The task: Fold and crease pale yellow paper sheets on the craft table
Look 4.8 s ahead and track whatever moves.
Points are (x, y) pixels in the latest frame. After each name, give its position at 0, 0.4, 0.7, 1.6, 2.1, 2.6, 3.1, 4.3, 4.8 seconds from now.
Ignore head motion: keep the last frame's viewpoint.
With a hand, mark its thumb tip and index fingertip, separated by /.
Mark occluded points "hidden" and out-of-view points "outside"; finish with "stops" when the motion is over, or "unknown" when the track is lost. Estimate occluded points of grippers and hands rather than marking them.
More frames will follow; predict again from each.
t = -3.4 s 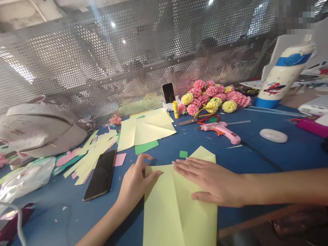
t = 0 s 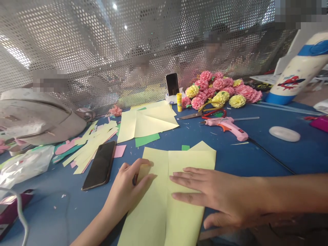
pale yellow creased square sheet: (187, 195) (187, 195) (187, 195) (188, 196) (188, 195) (188, 188) (185, 185) (168, 172) (159, 156)
pale yellow paper strip: (150, 198) (151, 201) (151, 201) (152, 203) (139, 193) (139, 136) (139, 103) stops
pale yellow creased rectangular sheet: (147, 123) (147, 123) (147, 123) (147, 123) (147, 123) (147, 123) (147, 123) (150, 120) (149, 114)
left hand: (151, 174)/(151, 169) (147, 182)/(153, 183) (146, 182)/(152, 184) (147, 189)/(151, 192) (140, 176)/(145, 176) unknown

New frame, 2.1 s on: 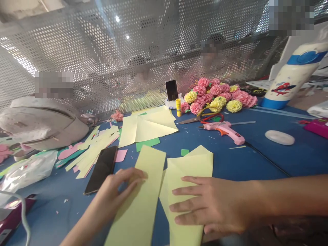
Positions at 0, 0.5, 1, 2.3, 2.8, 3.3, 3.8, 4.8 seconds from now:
pale yellow creased square sheet: (188, 198) (188, 191) (185, 189) (169, 176) (160, 160) stops
pale yellow paper strip: (141, 195) (141, 140) (141, 109) stops
pale yellow creased rectangular sheet: (148, 128) (148, 128) (148, 128) (151, 125) (150, 119) (197, 175) (185, 183) (181, 176)
right hand: (206, 239)/(176, 224) (207, 229)/(180, 223) (201, 190)/(179, 160) (201, 170)/(193, 174) (204, 172)/(193, 175) (206, 113)/(191, 136) (190, 141)/(186, 141) (190, 186)/(174, 154)

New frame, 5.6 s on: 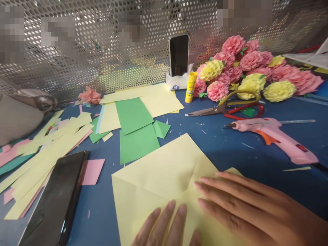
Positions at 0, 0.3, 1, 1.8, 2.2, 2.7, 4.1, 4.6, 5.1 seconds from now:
pale yellow creased rectangular sheet: (195, 229) (207, 245) outside (193, 225) (204, 236) hidden hidden hidden hidden
right hand: (229, 236)/(197, 208) (234, 213)/(205, 183) (224, 181)/(211, 185) (226, 167)/(213, 153) (233, 164)/(210, 140) unknown

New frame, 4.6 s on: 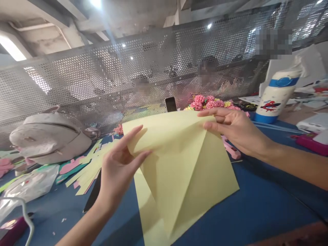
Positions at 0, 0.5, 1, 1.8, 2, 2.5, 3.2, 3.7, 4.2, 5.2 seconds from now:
pale yellow creased rectangular sheet: (182, 164) (168, 149) (151, 146) (123, 147) (118, 139) (119, 123) (143, 143) (157, 145) (158, 151) (159, 154)
left hand: (150, 149)/(140, 127) (137, 136)/(139, 131) (133, 122)/(131, 123) (119, 104)/(113, 105) (103, 100)/(96, 100) (90, 86)/(82, 84) (152, 107)/(153, 108) (134, 128)/(131, 137) (122, 120)/(122, 115) (140, 112)/(150, 123)
right hand: (202, 124)/(197, 116) (198, 120)/(193, 116) (191, 122)/(186, 119) (152, 124)/(153, 125) (157, 118)/(158, 119) (171, 84)/(164, 67) (158, 103)/(161, 107) (174, 102)/(177, 106) (174, 107)/(176, 110) (171, 120)/(166, 111)

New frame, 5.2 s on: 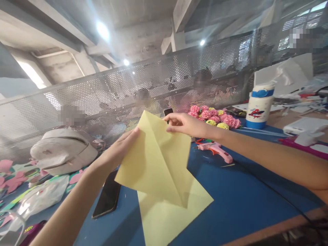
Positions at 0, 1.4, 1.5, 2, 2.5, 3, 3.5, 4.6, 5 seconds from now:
pale yellow creased rectangular sheet: (156, 159) (166, 158) (166, 158) (159, 210) (158, 205) (158, 205) (159, 200) (200, 216) (201, 216)
right hand: (165, 131)/(162, 124) (163, 128)/(161, 125) (162, 127)/(161, 125) (164, 168)/(168, 166) (165, 163)/(167, 163) (164, 162)/(166, 162) (168, 157)/(169, 158) (165, 174)/(170, 178) (168, 177)/(172, 181)

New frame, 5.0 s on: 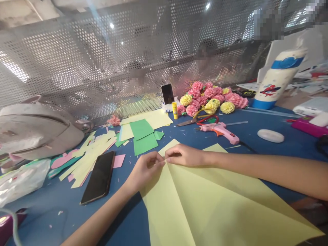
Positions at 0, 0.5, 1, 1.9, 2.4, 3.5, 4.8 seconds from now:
pale yellow creased rectangular sheet: (208, 202) (206, 203) (207, 203) (207, 204) (206, 203) (206, 203) (196, 180)
left hand: (166, 161)/(163, 167) (165, 161)/(161, 168) (166, 160)/(160, 166) (167, 162)/(164, 166) (167, 162)/(164, 166) (165, 166)/(160, 170) (151, 159)/(140, 168)
right hand: (167, 161)/(173, 165) (168, 160)/(173, 165) (166, 159)/(171, 164) (164, 164)/(169, 166) (165, 162)/(169, 164) (165, 159)/(170, 162) (180, 177)/(166, 155)

